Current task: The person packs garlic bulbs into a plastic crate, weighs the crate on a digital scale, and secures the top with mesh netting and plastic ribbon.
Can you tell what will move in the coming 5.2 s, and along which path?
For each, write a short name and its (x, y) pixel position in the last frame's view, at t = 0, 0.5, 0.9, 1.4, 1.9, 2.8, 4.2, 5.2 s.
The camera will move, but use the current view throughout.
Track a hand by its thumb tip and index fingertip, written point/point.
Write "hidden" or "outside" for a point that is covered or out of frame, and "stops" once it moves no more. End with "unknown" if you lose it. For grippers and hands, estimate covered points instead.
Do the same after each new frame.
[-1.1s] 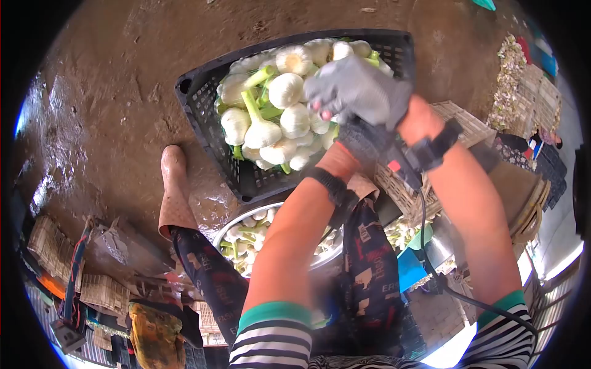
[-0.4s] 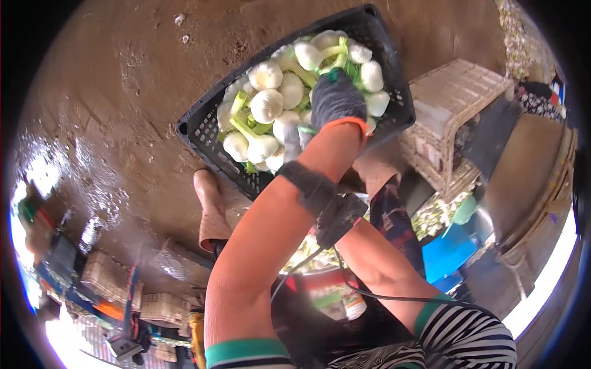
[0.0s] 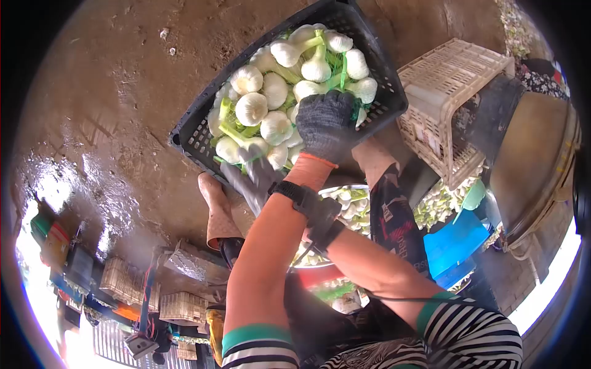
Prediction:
green mesh bag of garlic: (291, 100) (291, 103) (284, 105) (288, 107) (286, 107) (291, 98) (303, 97) (301, 98)
green plastic ribbon: (343, 76) (279, 139) (274, 142) (323, 88) (322, 82) (381, 57) (303, 70) (319, 94)
left hand: (366, 120)/(346, 107) (362, 123)/(349, 110) (345, 124)/(346, 115) (346, 128)/(349, 113) (330, 125)/(326, 114) (353, 103)/(345, 72) (325, 92)/(323, 82) (322, 85)/(323, 68)
right hand: (256, 190)/(240, 167) (350, 83)/(349, 94) (349, 45)/(346, 54) (296, 137)/(298, 128) (324, 54)/(325, 65) (370, 74)/(360, 81) (341, 103)/(338, 99) (334, 89)/(330, 77)

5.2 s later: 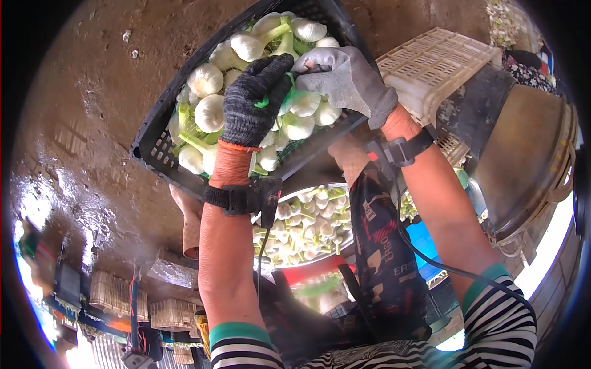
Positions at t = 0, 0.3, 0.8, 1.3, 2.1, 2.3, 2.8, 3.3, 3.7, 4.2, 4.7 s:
left hand: (288, 81)/(289, 61) (254, 93)/(251, 88) (232, 113)/(208, 94) (132, 307)/(132, 298) (131, 361)/(127, 352) (135, 356)/(134, 350) (129, 351)/(121, 341) (111, 321)/(106, 311) (116, 315)/(112, 307) (95, 308)/(90, 300) (106, 353)/(101, 344)
right hand: (303, 85)/(297, 71) (335, 101)/(333, 99) (361, 122)/(353, 99) (365, 317)/(366, 316) outside unknown

